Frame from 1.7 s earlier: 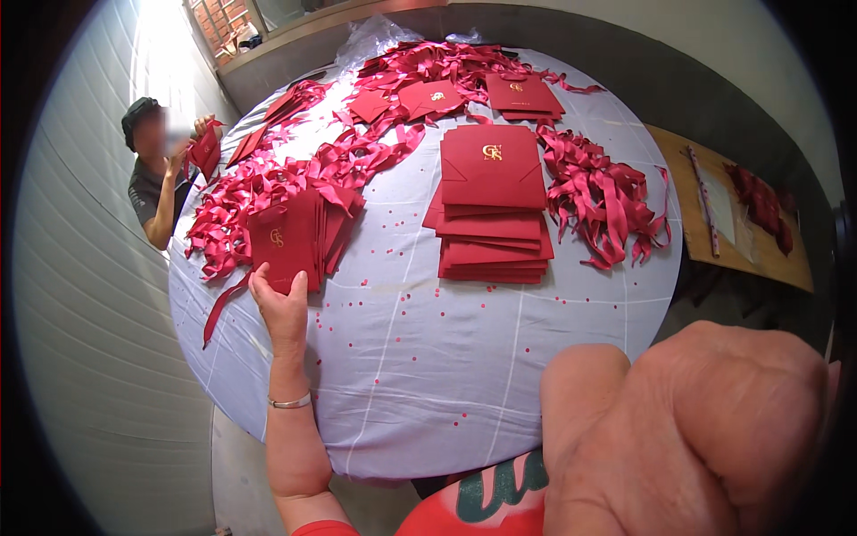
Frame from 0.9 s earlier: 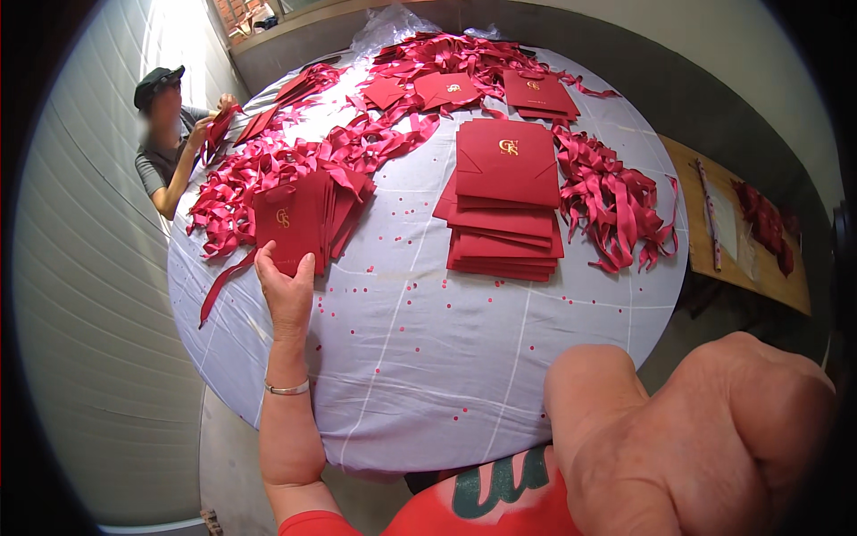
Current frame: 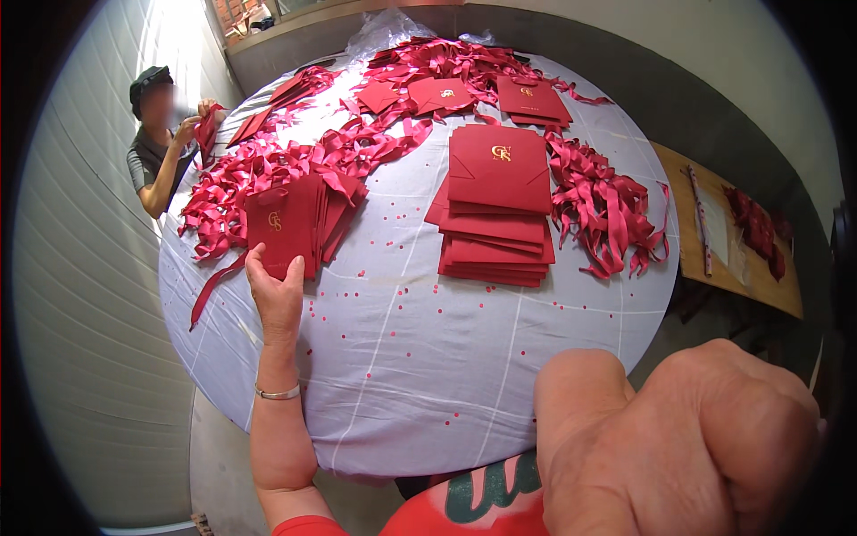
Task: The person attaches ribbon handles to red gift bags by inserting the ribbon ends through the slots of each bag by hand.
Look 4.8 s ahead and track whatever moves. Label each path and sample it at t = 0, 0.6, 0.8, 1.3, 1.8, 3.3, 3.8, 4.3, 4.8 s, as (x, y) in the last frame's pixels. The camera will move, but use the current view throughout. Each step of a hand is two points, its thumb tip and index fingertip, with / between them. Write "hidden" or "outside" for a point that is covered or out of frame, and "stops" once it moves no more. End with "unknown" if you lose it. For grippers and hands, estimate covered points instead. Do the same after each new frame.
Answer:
red paper gift bag with gold logo: (499, 170) (499, 170) (499, 170) (499, 170) (499, 170) (422, 379) (443, 387) (448, 376) (434, 397)
left hand: (294, 257)/(263, 245) (293, 256)/(263, 242) (286, 258)/(258, 243) (288, 256)/(260, 242) (289, 257)/(260, 240) (415, 323)/(418, 303) (427, 335)/(431, 318) (433, 344)/(435, 321) (439, 344)/(431, 322)
right hand: (816, 277)/(781, 313) (815, 287)/(786, 317) (819, 294)/(793, 315) (827, 286)/(805, 303) unknown

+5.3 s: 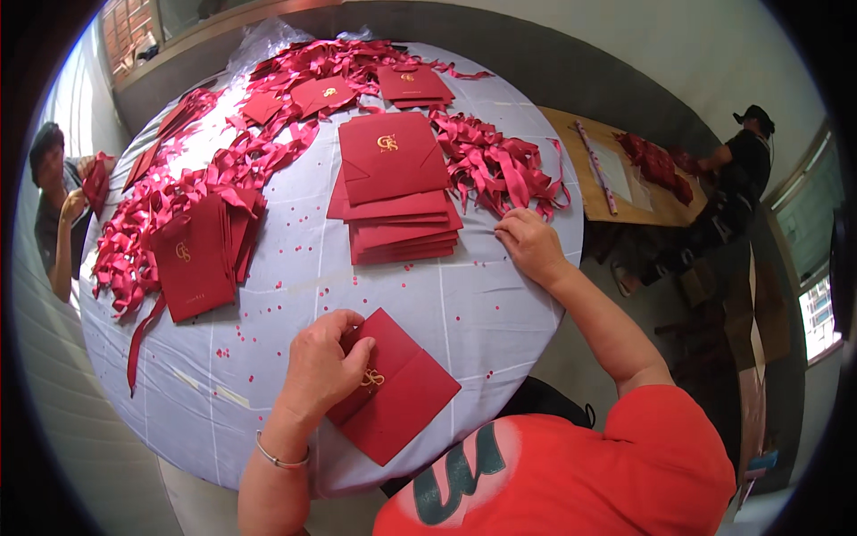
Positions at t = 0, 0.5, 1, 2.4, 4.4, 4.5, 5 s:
pink satin ribbon handle: (516, 201) (493, 232) (459, 264) (436, 261) (400, 340) (404, 337) (419, 340)
left hand: (366, 340)/(356, 321) (375, 347)/(366, 330) (366, 352)/(378, 348) (376, 359)/(382, 352) (383, 354)/(376, 341) stops
right hand: (499, 235)/(502, 227) (474, 291)/(471, 279) (415, 345)/(408, 338) (383, 349)/(383, 337) (415, 331)/(410, 317) (442, 346)/(446, 325) (457, 336)/(449, 322)

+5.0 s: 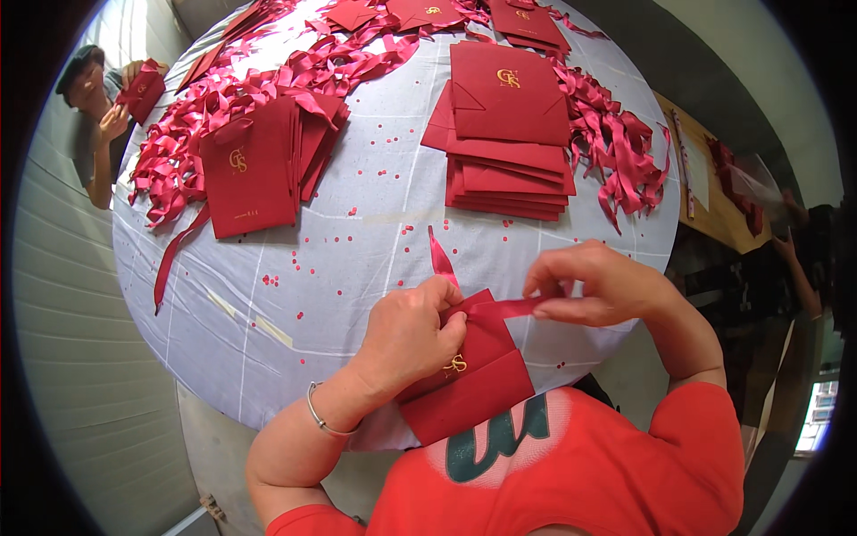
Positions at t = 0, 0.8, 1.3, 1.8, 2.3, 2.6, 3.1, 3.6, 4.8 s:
red paper gift bag with gold logo: (462, 368) (461, 367) (457, 371) (458, 370) (456, 373) (452, 376) (448, 378) (451, 387) (462, 374)
pink satin ribbon handle: (501, 308) (513, 302) (449, 273) (455, 277) (454, 279) (447, 278) (449, 272) (458, 276) (452, 335)
left hand: (456, 315)/(448, 300) (455, 311)/(449, 299) (433, 311)/(441, 293) (407, 331)/(428, 320) (403, 329)/(411, 336) (401, 332)/(411, 335) (396, 334)/(413, 335) (402, 331)/(414, 333) (429, 337)/(422, 321)
right hand: (544, 317)/(540, 300) (579, 325)/(572, 309) (473, 309)/(465, 298) (483, 304)/(475, 294) (475, 302)/(466, 289) (458, 328)/(436, 318) (442, 342)/(437, 334) (436, 341)/(440, 336) (474, 341)/(439, 306)

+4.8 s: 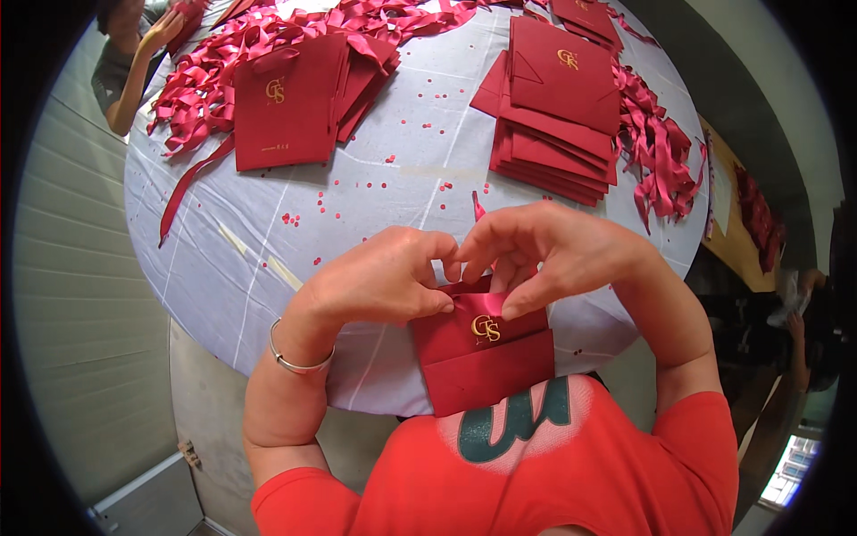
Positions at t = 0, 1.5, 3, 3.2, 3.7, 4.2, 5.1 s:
red paper gift bag with gold logo: (483, 346) (500, 348) (422, 322) (422, 322) (411, 321) (404, 320) (401, 320)
pink satin ribbon handle: (477, 304) (506, 338) (451, 293) (451, 296) (443, 295) stops
left hand: (451, 303)/(447, 285) (434, 317)/(445, 314) (378, 247)/(392, 230) (383, 314)/(389, 303) (398, 314)/(412, 296) stops
right hand: (503, 313)/(469, 272) (453, 300)/(459, 296) (535, 263)/(531, 254) (518, 251)/(513, 238) (502, 240)/(505, 234) (508, 245)/(513, 238) (519, 260)/(523, 250)

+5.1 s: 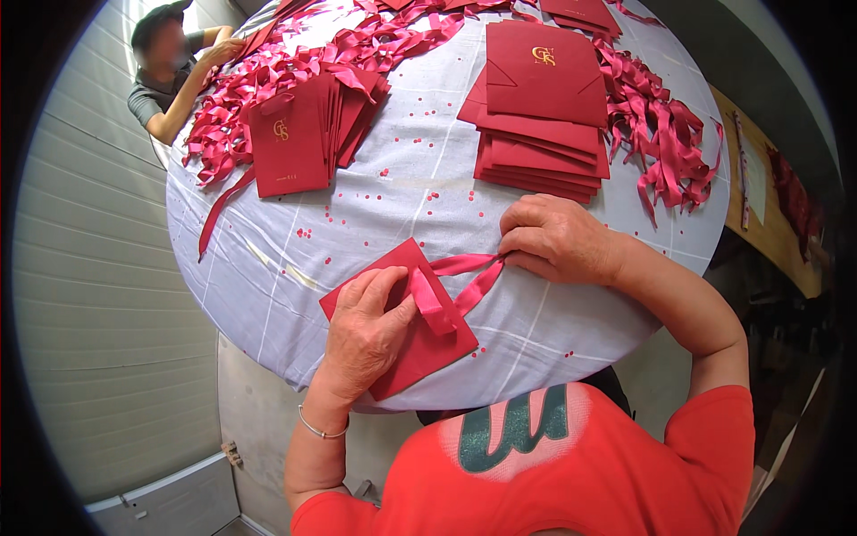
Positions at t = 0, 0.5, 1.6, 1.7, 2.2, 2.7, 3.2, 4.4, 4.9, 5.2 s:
red paper gift bag with gold logo: (404, 322) hidden (406, 321) (406, 321) (403, 303) (436, 345) (457, 306) (467, 324) (468, 331) (470, 331)
pink satin ribbon handle: (441, 296) (442, 293) (468, 277) (467, 275) (464, 277) (320, 279) (439, 207) (452, 212) (454, 218) (455, 222)
pink satin ribbon handle: hidden hidden hidden hidden hidden hidden (657, 182) (629, 195) (608, 224) (607, 224)
right hand: (513, 262)/(515, 251) (508, 259)/(508, 248) (535, 241)/(532, 229) (534, 240)/(532, 228) (506, 280)/(507, 275) (361, 343)/(362, 314) (660, 162)/(656, 152) (604, 257)/(600, 247) (504, 279)/(498, 268) (504, 280)/(504, 271)

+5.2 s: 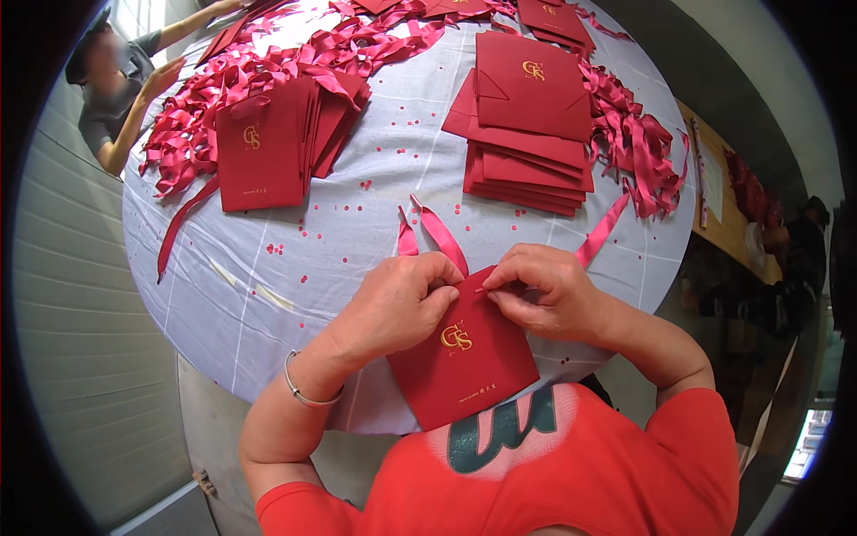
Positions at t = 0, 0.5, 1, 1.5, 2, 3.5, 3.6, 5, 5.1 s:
red paper gift bag with gold logo: (462, 350) (463, 353) (461, 362) (461, 358) (462, 358) (478, 360) stops
pink satin ribbon handle: (597, 237) (593, 236) (574, 244) (570, 243) (566, 240) (518, 311) (518, 311) (515, 298) (514, 298)
left hand: (448, 292)/(450, 282) (451, 293)/(452, 285) (458, 296)/(454, 292) (457, 294)/(456, 290) (450, 291)/(455, 293) (476, 314)/(462, 306) (476, 316)/(463, 307) (481, 313)/(466, 301) (480, 313)/(466, 300)
right hand: (496, 296)/(497, 287) (491, 300)/(496, 293) (476, 316)/(483, 310) (489, 309)/(494, 304) (473, 298)/(476, 292) (478, 295)/(490, 287) (480, 296)/(491, 288) (434, 204)/(440, 197) (434, 205)/(440, 197)

